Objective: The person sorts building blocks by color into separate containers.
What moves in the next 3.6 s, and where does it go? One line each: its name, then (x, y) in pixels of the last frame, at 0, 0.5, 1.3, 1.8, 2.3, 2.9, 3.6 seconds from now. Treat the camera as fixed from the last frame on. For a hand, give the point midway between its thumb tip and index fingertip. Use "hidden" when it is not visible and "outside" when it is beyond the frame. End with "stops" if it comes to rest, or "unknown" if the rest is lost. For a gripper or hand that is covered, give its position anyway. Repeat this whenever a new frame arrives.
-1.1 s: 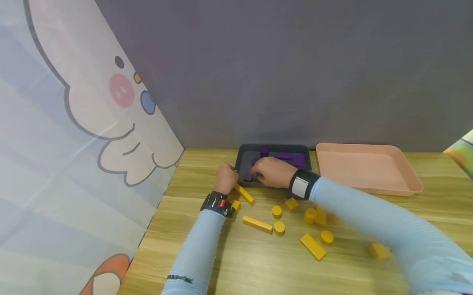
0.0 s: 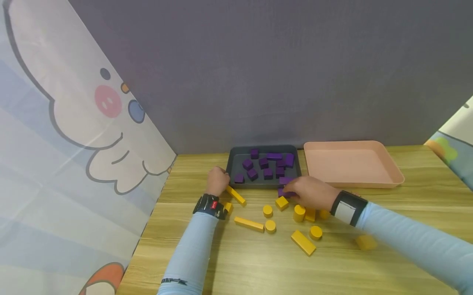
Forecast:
purple rectangular block: (287, 193) (282, 193) (284, 200) (279, 191) (249, 154) (246, 154) (245, 156)
right hand: (288, 201) (285, 205) (284, 210) (275, 196) (246, 157) stops

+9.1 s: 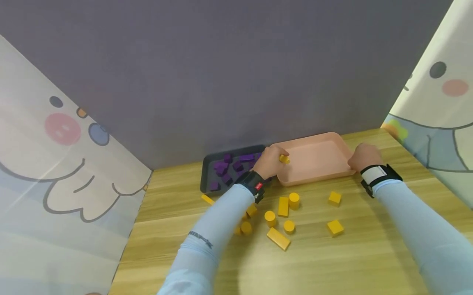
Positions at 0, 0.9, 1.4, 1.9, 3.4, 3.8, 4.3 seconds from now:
long yellow bar: (209, 201) (209, 201) (209, 201) (209, 201) (209, 209) (218, 188) (246, 168)
left hand: (288, 161) (290, 164) (261, 156) (222, 187) (204, 216) (215, 198) (246, 169)

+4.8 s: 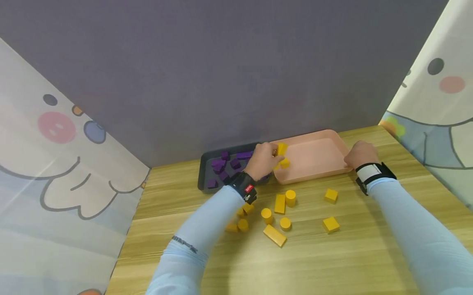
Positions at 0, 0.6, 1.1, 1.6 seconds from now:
long yellow bar: (281, 153) (296, 165) (297, 172) (292, 173)
left hand: (283, 159) (299, 167) (298, 171) unknown

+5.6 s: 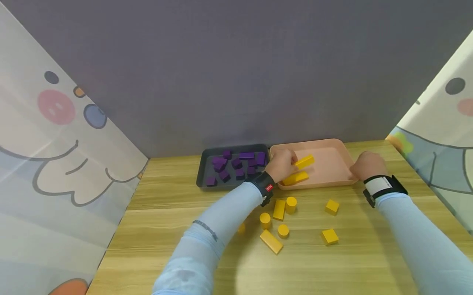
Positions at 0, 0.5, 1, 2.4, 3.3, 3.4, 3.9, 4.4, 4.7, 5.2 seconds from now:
yellow cube: hidden hidden hidden (248, 207) (247, 205) (247, 200) (265, 167) (281, 151) (285, 154) (289, 156)
left hand: (300, 166) (296, 166) (292, 165) (258, 206) (248, 209) (249, 204) (268, 168) (283, 152) (290, 154) (295, 155)

